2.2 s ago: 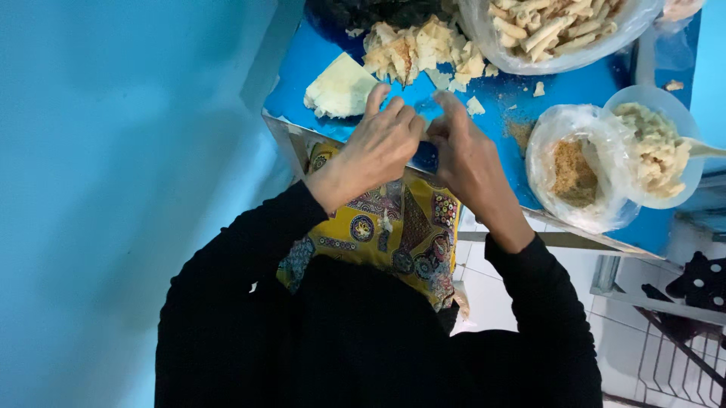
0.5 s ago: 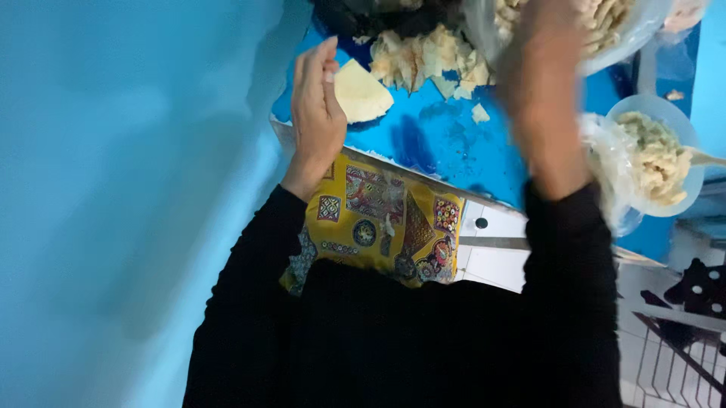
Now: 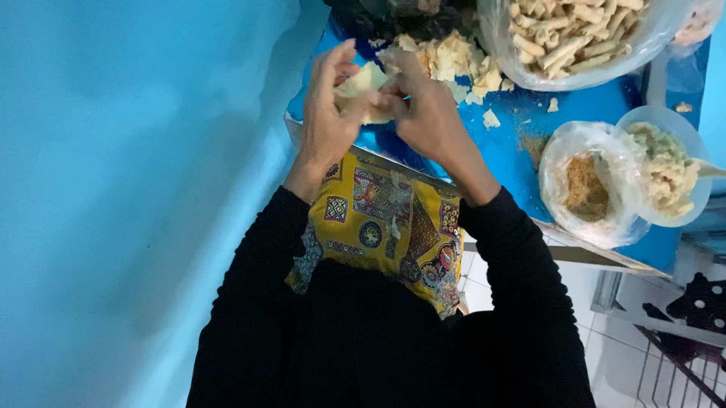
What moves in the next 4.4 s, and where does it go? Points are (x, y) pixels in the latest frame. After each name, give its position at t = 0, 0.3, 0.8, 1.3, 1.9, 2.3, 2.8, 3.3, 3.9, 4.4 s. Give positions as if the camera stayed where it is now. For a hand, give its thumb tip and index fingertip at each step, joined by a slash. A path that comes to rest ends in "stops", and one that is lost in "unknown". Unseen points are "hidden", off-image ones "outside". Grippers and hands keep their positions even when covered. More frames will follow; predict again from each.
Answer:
thin pale pastry wrapper: (365, 88) (386, 76) (427, 134) (428, 141) (435, 139) stops
torn pastry wrapper scrap: hidden hidden hidden hidden (451, 106) (441, 61) stops
left hand: (369, 90)/(351, 46) (368, 98)/(357, 49) (396, 136)/(400, 119) (414, 161)/(418, 138) (418, 158)/(419, 136) (418, 174)/(417, 159) (416, 181)/(424, 152) stops
right hand: (387, 98)/(388, 55) (411, 75)/(421, 47) (449, 153)/(447, 116) (447, 156)/(448, 114) (461, 93)/(477, 53) (466, 132)/(443, 113) (574, 203)/(568, 168) (675, 269)/(670, 236) (667, 246)/(662, 231) (481, 151)/(442, 131)

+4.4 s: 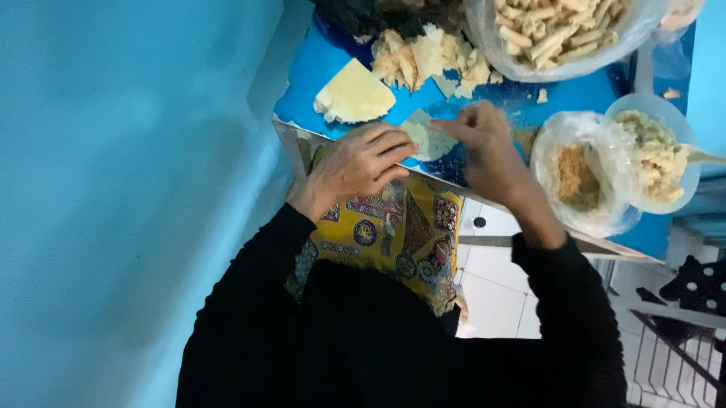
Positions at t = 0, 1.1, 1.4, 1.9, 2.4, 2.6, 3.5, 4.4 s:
torn pastry wrapper scrap: (428, 51) (429, 51) (439, 41) (425, 89) (418, 95) (404, 114) (414, 122) hidden
left hand: (410, 174)/(415, 148) (409, 171)/(410, 148) (407, 154)/(409, 130) (419, 97)/(416, 97) (413, 102)/(413, 97) (405, 108)/(407, 105) (418, 129)/(416, 109) (409, 162)/(417, 148)
right hand: (473, 145)/(433, 127) (452, 50)/(459, 7) (455, 39)/(468, 5) (427, 105)/(444, 29) (445, 73)/(434, 23) (467, 30)/outside (431, 135)/(439, 73) (467, 83)/(466, 39)

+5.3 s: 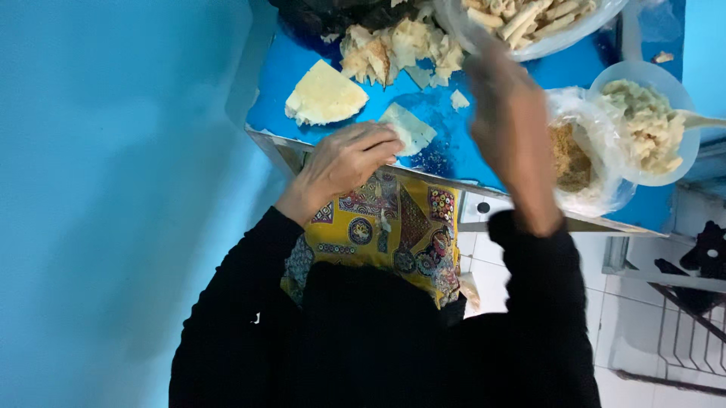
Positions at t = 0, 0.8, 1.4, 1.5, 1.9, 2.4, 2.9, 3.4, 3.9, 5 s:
thin pale pastry wrapper: (408, 130) (409, 130) (392, 123) (396, 122) (402, 126) (397, 126) (399, 126) (397, 120) (398, 114) (395, 113)
left hand: (392, 161)/(401, 144) (385, 152)/(396, 130) (381, 145)/(365, 125) (381, 143)/(365, 126) (383, 133)/(375, 131) (386, 147)/(393, 134) (386, 147)/(393, 138) (381, 131)/(386, 123) (386, 130)/(391, 126) (378, 135)/(386, 119)
right hand: (484, 88)/(480, 45) (564, 143)/(574, 138) (391, 140)/(388, 125) (412, 146)/(395, 124) (427, 128)/(427, 96) (417, 131)/(410, 92) (412, 136)/(403, 95) (408, 129)/(395, 81) (409, 128)/(402, 87) (412, 124)/(404, 80)

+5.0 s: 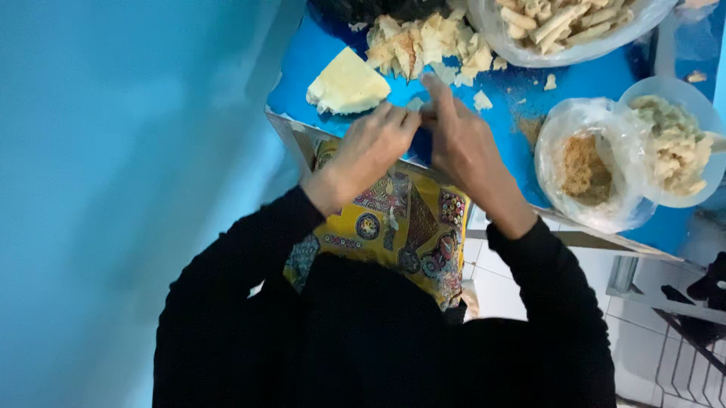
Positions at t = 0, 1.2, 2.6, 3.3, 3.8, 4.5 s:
thin pale pastry wrapper: hidden hidden (424, 128) (424, 128) (425, 137) (433, 142)
left hand: (397, 132)/(407, 117) (357, 116)/(338, 63) (397, 182)/(400, 165) (397, 176)/(399, 167) (407, 187)/(410, 166) (396, 186)/(396, 165)
right hand: (433, 123)/(430, 78) (493, 43)/(490, 21) (647, 221)/(652, 189) (637, 213)/(644, 202) (444, 161)/(418, 123) (586, 192)/(583, 166)

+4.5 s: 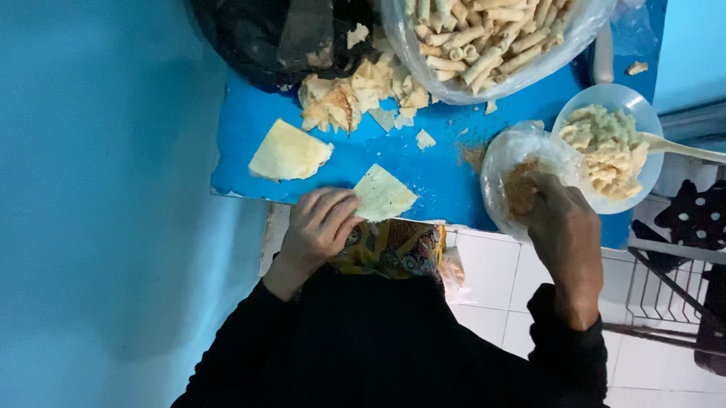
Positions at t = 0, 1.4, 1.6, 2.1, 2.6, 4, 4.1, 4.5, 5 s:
left hand: (361, 217)/(357, 200) (366, 223)/(368, 212) (365, 223)/(369, 211) (373, 228)/(376, 214) (376, 224)/(381, 207) (379, 210)/(370, 205) (375, 204)/(368, 203) (375, 212)/(379, 200) (371, 203)/(376, 195)
right hand: (535, 201)/(530, 177) (418, 200)/(410, 180) (413, 195)/(414, 174) (405, 204)/(409, 177) (407, 205)/(403, 182) (398, 219)/(387, 186) (399, 214)/(385, 182) (393, 198)/(383, 162) (394, 197)/(385, 156)

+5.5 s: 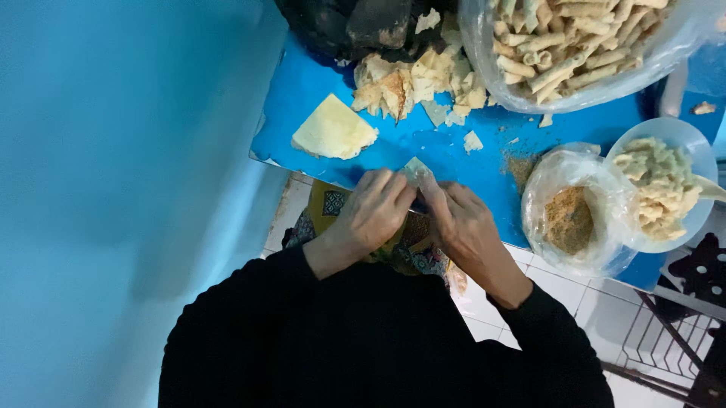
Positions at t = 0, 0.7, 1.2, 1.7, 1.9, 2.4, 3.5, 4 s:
left hand: (404, 198)/(408, 185) (398, 199)/(406, 184) (402, 196)/(410, 180) (396, 203)/(399, 183) (402, 208)/(398, 179) (344, 154)/(334, 116) (337, 134)/(319, 103) (381, 179)/(370, 179)
right hand: (435, 206)/(426, 166) (432, 196)/(427, 166) (427, 191)/(424, 162) (436, 207)/(425, 178) (434, 211)/(429, 175) (426, 174)/(430, 125) (466, 146)/(477, 124) (468, 238)/(482, 219)

